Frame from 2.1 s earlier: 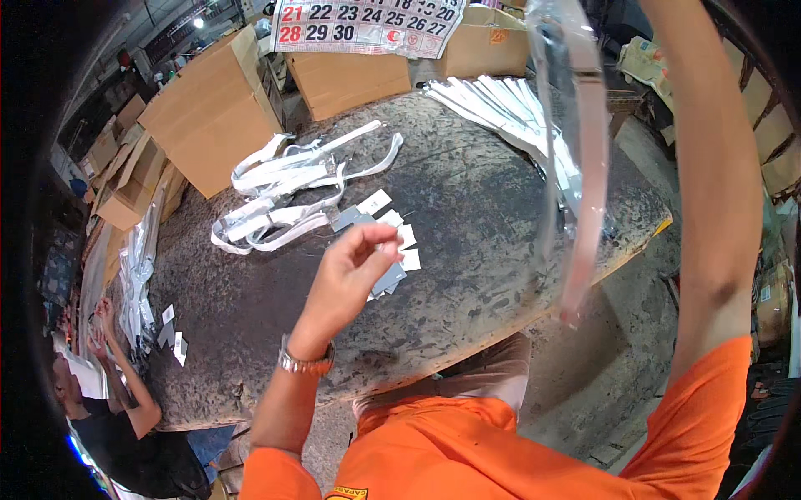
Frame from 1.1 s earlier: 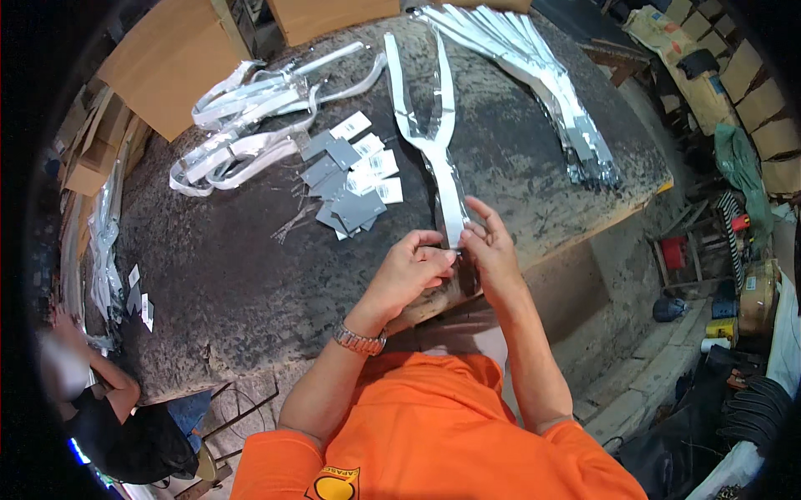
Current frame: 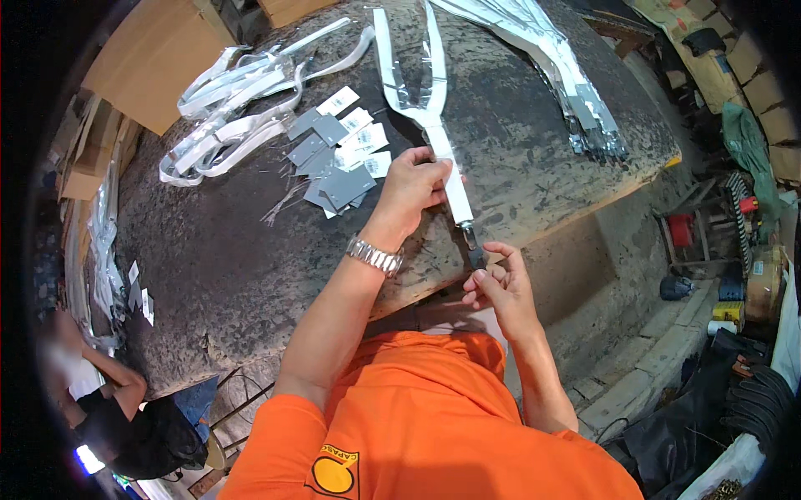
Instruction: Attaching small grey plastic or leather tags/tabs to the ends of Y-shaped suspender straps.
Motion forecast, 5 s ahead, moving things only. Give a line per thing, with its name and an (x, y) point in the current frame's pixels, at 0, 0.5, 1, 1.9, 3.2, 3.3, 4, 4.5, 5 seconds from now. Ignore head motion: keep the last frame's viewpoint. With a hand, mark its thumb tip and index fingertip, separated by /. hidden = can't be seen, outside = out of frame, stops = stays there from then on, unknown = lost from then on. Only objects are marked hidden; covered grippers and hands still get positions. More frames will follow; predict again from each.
grey hang tag with string: (330, 130) (330, 130) (330, 130) (302, 153) (509, 292) (511, 288) (486, 262) (467, 243) (474, 282)
left hand: (451, 161)/(449, 159) (397, 169)/(385, 152) (295, 199)/(285, 188) (301, 201)/(293, 196) (479, 233)/(462, 202) (470, 230)/(458, 202) (453, 236)/(450, 217) (437, 215)/(433, 214) (426, 200)/(427, 207)
right hand: (480, 271)/(484, 245) (483, 269)/(483, 244) (364, 222)/(358, 199) (282, 127)/(276, 126) (517, 256)/(514, 250) (512, 254)/(508, 250) (480, 228)/(479, 228) (472, 247)/(475, 236) (497, 260)/(487, 254)

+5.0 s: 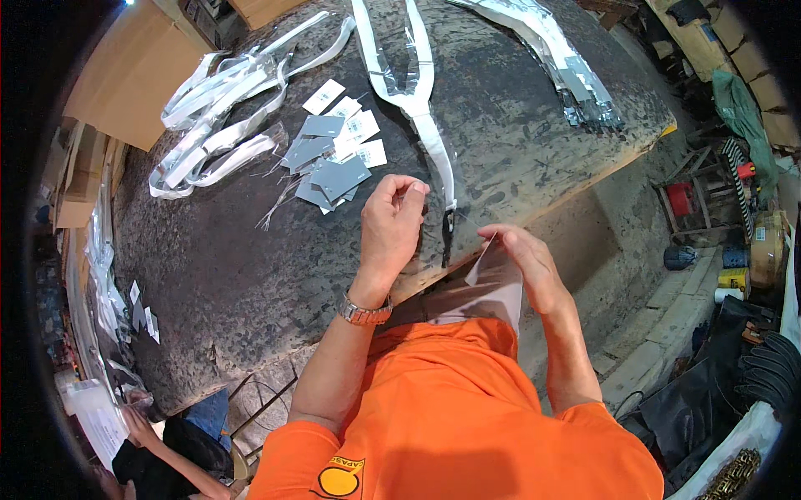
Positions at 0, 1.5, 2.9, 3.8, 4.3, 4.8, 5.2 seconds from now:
grey hang tag with string: (478, 264) (469, 250) (463, 259) (473, 237) (473, 230) (488, 243) (503, 219)
left hand: (420, 185)/(421, 191) (460, 220)/(463, 200) (457, 221)/(446, 201) (461, 219)/(448, 207) (459, 227)/(453, 211) (472, 241)/(478, 222) (473, 230)/(468, 215)
right hand: (499, 239)/(488, 234) (487, 229)/(484, 221) (473, 230)/(471, 224) (475, 262)/(501, 228) (471, 253)/(488, 231) (506, 247)/(512, 239) (501, 225)/(495, 209)

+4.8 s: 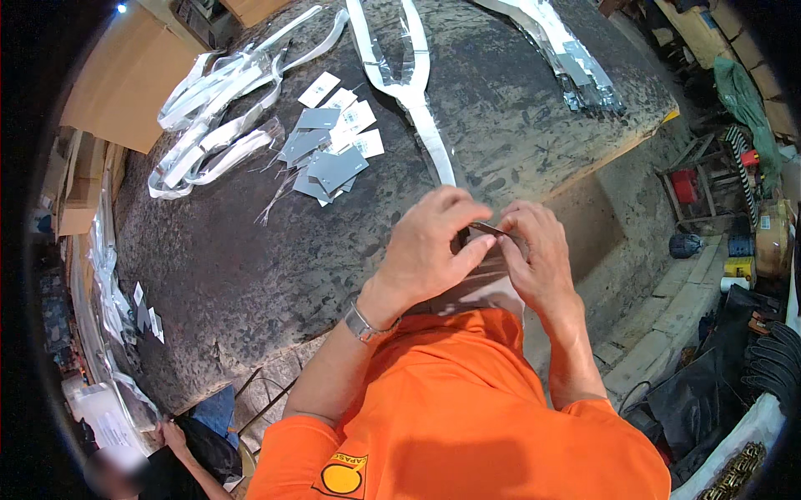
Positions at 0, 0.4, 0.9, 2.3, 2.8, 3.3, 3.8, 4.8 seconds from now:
white Y-shaped suspender in plastic sleeve: (413, 97) (416, 97) (421, 98) (429, 101) stops
grey hang tag with string: (488, 230) (503, 206) (513, 189) (499, 205) (502, 203) (496, 205) (492, 192) (479, 178)
left hand: (473, 229)/(478, 210) (474, 218)/(468, 203) (460, 167)/(465, 166) (458, 150)/(478, 154) (453, 151)/(476, 154) (488, 179)/(480, 164) (499, 187)/(490, 167) (498, 219)/(501, 191)
right hand: (508, 235)/(513, 226) (502, 213)/(495, 197) (525, 195)/(523, 178) (518, 201)/(514, 193) (523, 196)/(519, 191) (514, 201)/(511, 196) (516, 195)/(513, 183) (506, 196)/(510, 194)

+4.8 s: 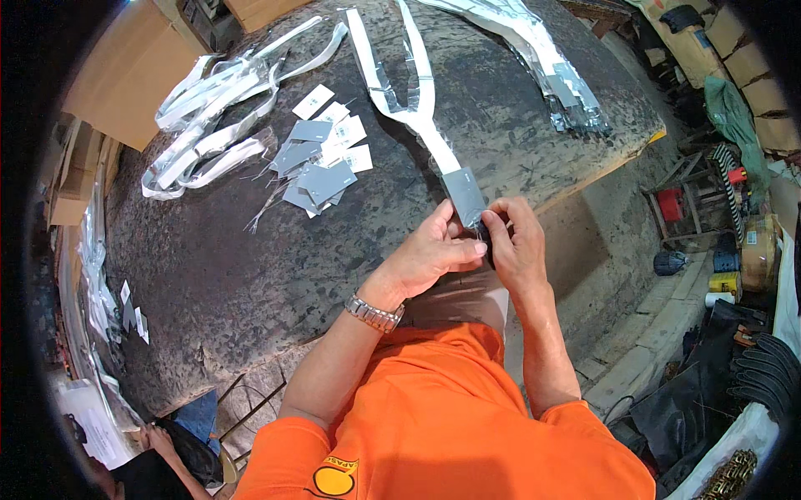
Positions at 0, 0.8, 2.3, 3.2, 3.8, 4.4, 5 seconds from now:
white Y-shaped suspender in plastic sleeve: (422, 122) (433, 112) (424, 117) (407, 116) (411, 133) (409, 132) (405, 128)
grey hang tag with string: (464, 196) (467, 182) (466, 184) (437, 177) (449, 185) (439, 179) (436, 175)
left hand: (481, 236)/(485, 209) (460, 219)/(457, 219) (476, 242)/(473, 238) (452, 179)/(463, 175) (463, 188)/(474, 175) (454, 179)/(467, 171) (448, 177)/(464, 167)
right hand: (490, 214)/(494, 212) (479, 243)/(484, 223) (489, 230)/(494, 216) (510, 255)/(507, 252) (493, 229)/(492, 225) (480, 236)/(483, 243) (492, 241)/(480, 239)

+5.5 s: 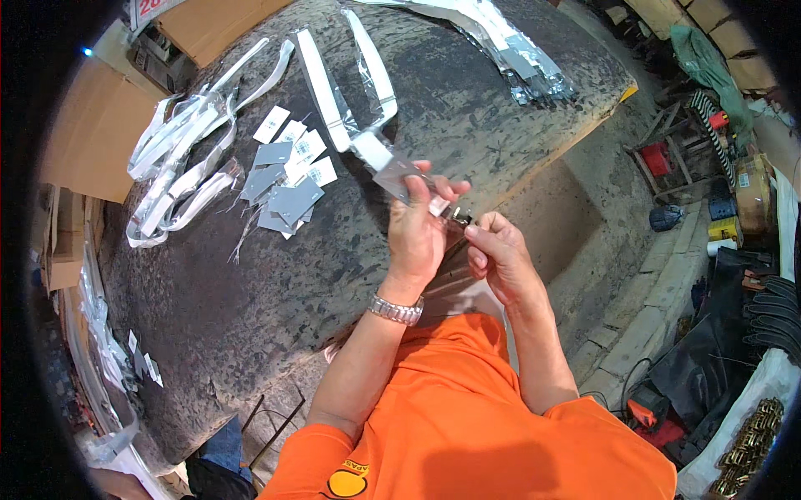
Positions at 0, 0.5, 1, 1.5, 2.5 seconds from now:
grey hang tag with string: (399, 177) (396, 164) (412, 182) (418, 186) hidden
left hand: (413, 179)/(430, 164) (405, 167)/(425, 154) (475, 220)/(489, 215) (480, 224)/(504, 218) (544, 274)/(563, 232)
right hand: (472, 225)/(481, 229) (477, 242)/(474, 245) (487, 242)/(481, 246) (503, 252)/(486, 239) unknown

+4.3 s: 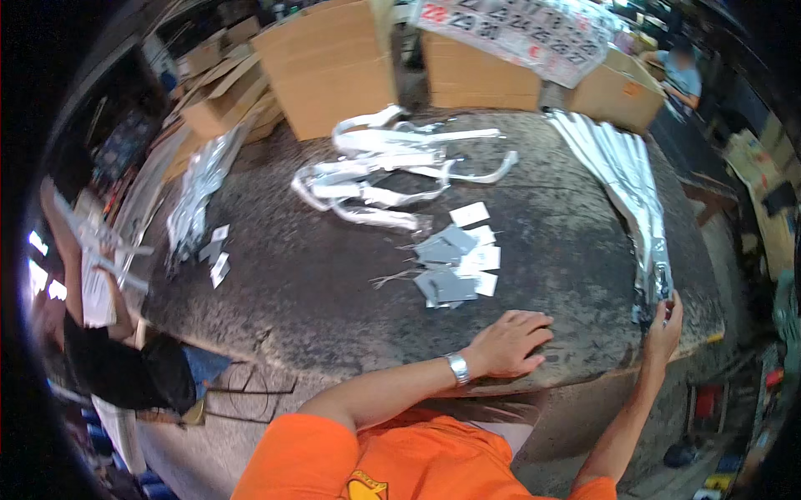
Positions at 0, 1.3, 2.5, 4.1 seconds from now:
white Y-shaped suspender in plastic sleeve: (357, 194) (351, 143) (699, 304) hidden
left hand: (540, 356)/(547, 332) (346, 93)/(348, 101) unknown
right hand: (660, 302)/(670, 291) (577, 321)/(587, 308) (693, 354)/(698, 292) unknown

